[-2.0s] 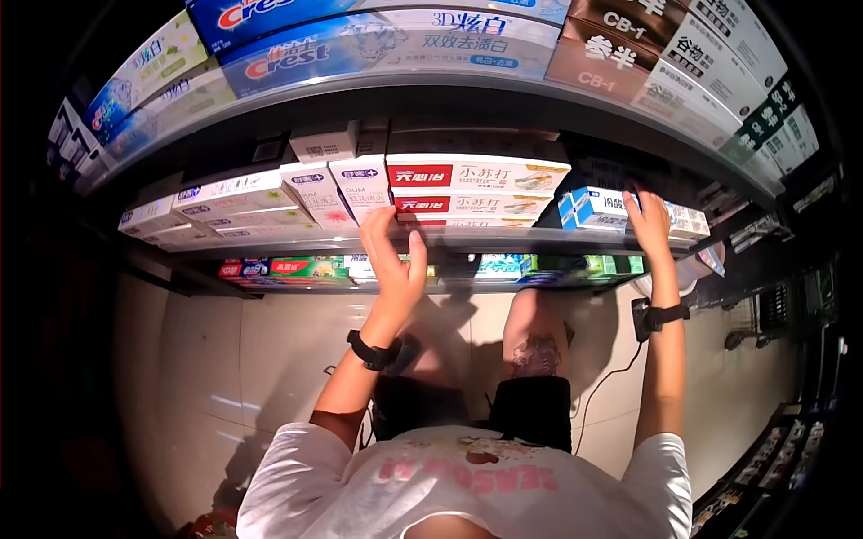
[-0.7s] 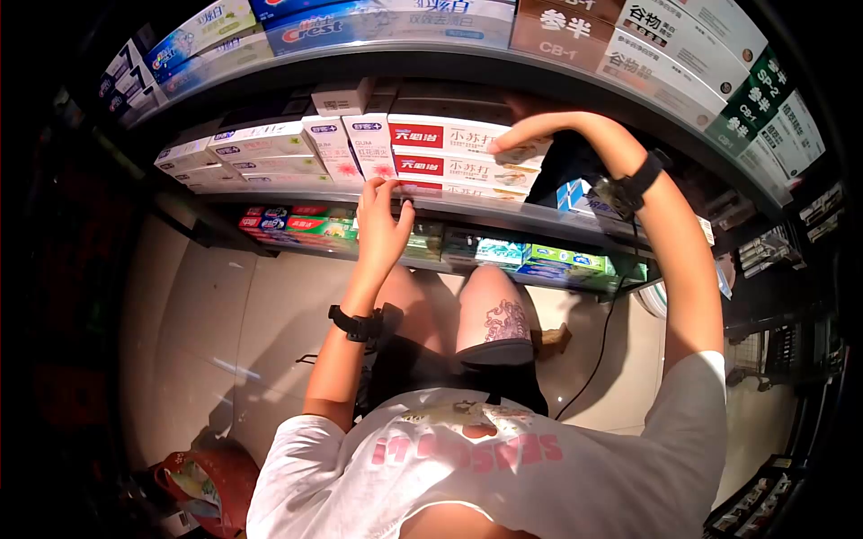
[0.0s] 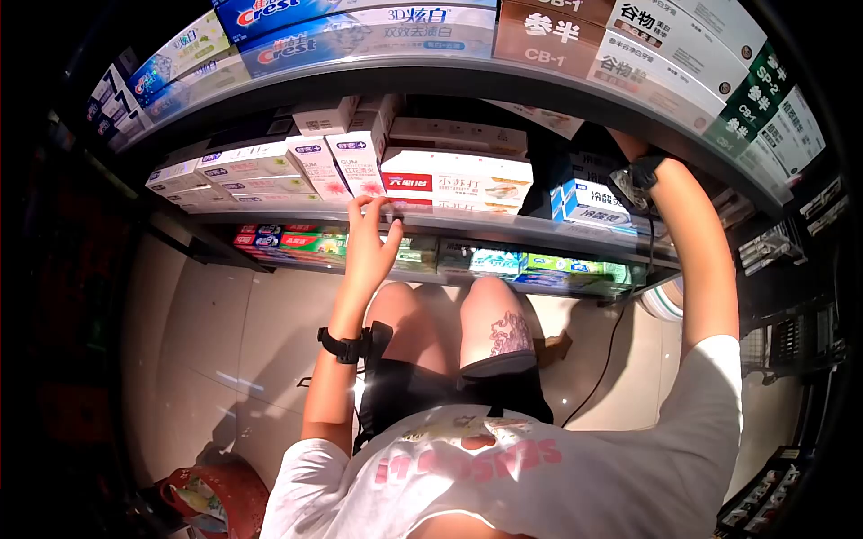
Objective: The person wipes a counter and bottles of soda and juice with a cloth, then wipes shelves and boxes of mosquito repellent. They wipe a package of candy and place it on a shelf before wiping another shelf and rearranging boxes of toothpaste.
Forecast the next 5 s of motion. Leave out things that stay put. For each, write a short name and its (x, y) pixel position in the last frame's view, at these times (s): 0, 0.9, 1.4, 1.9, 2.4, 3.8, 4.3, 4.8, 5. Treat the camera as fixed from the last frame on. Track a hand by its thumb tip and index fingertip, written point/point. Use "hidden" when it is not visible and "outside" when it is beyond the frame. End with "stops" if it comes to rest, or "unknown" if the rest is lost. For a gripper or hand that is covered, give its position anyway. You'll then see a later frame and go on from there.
stack of red and white toothpaste boxes: (454, 187) (454, 187) (488, 186) (486, 187) (486, 186) (499, 189) (501, 192) (509, 194) (509, 194)
stack of red and white toothpaste boxes: (458, 136) (458, 136) (458, 136) (400, 154) (445, 140) (483, 142) (498, 142) (507, 146) (507, 147)
left hand: (395, 218)/(386, 196) (399, 212)/(394, 201) (416, 199)/(405, 181) (401, 163)/(409, 164) (405, 147)/(420, 154) (415, 123)/(427, 144) (416, 116)/(427, 113) (427, 125)/(452, 132) (430, 123)/(458, 131)

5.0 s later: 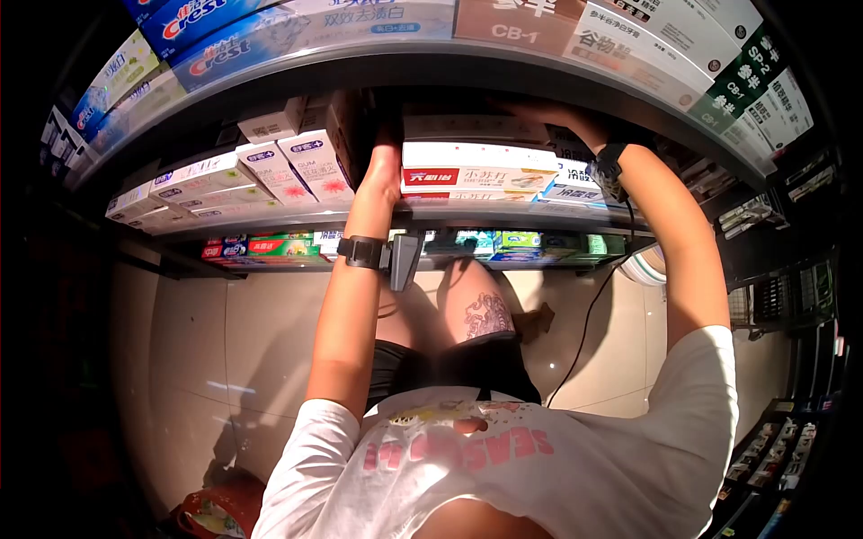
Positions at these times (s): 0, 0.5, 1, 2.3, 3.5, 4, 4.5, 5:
stack of red and white toothpaste boxes: (479, 178) (479, 178) (471, 178) (468, 174) (471, 170) (474, 166) (441, 189) (441, 189)
white GUM toothpaste box with pink flower: (271, 121) (271, 121) (271, 121) hidden (277, 137) (263, 180) (278, 273) (351, 193)
left hand: (389, 109)/(419, 115) (391, 112)/(425, 120) (393, 111)/(425, 118) (399, 110)/(432, 119) (299, 134)/(243, 114) (288, 212)/(208, 193) (213, 311)/(205, 264) (366, 246)/(269, 173)
right hand: (487, 99)/(493, 71) (492, 96)/(502, 82) (515, 134)/(520, 147) (508, 140)/(527, 113) (516, 138)/(518, 116) (517, 138)/(520, 117) (489, 191)/(489, 156) (354, 212)/(335, 142)

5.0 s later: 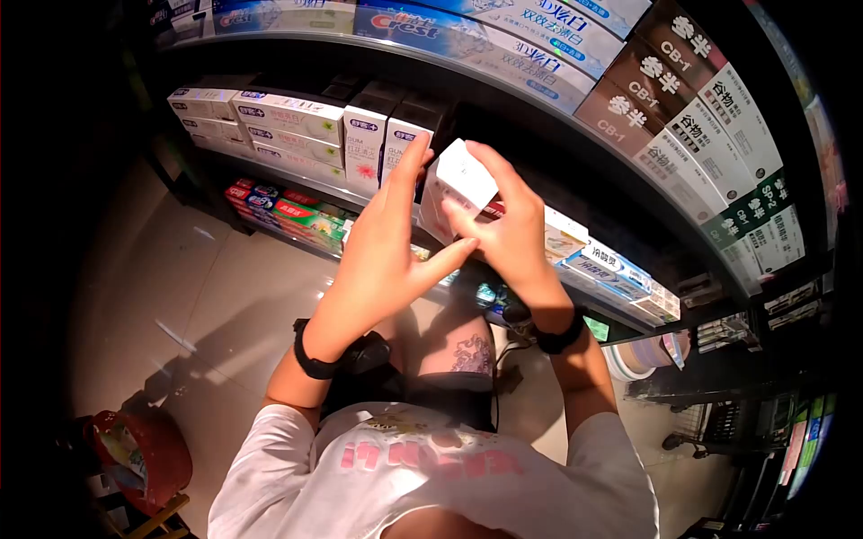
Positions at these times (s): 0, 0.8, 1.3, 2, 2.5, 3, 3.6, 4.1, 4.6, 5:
white GUM toothpaste box with pink flower: (456, 189) (454, 176) (451, 178) (445, 175) (438, 180) stops
left hand: (463, 230)/(421, 137) (436, 232)/(430, 200) (419, 212)/(412, 184) (434, 152)/(431, 126) (439, 178)/(453, 140) (429, 292)/(442, 286) (430, 295)/(434, 291) (433, 319)/(442, 312) (423, 304)/(441, 300) (416, 312)/(445, 313)
right hand: (451, 204)/(470, 144) (452, 164)/(462, 136) (450, 174)/(466, 141) (454, 169)/(467, 151) (485, 183)/(498, 146) (521, 379)/(522, 371) (470, 324)/(466, 314) (455, 294)/(457, 268) (458, 292)/(461, 262) (457, 290)/(460, 260)

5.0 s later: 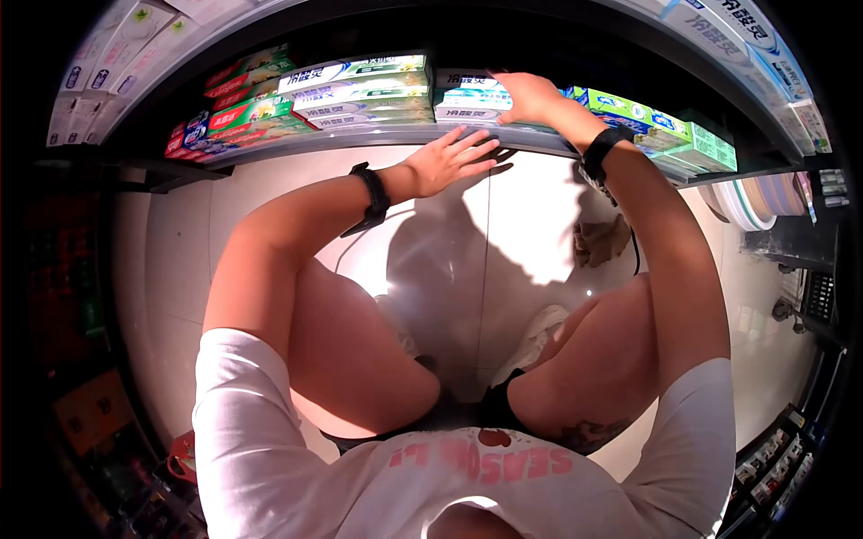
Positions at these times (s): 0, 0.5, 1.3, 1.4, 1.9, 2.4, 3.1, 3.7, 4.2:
white and green toothpaste box: (352, 71) (352, 71) (352, 71) (352, 71) (352, 71) (348, 71) (355, 64) (405, 38) (379, 51)
left hand: (449, 168)/(495, 156) (448, 159)/(489, 141) (452, 151)/(491, 134) (453, 155)/(494, 138) (450, 155)/(490, 138) (384, 117)/(398, 97) (273, 75)/(265, 68) (350, 100)/(341, 71) (354, 102)/(344, 66)
right hand: (502, 116)/(490, 71) (483, 52)/(494, 48) (475, 66)/(487, 50) (463, 75)/(474, 58) (480, 115)/(462, 82) (398, 81)/(387, 43) (402, 52)/(424, 18) (450, 35)/(466, 31) (428, 60)/(426, 48)

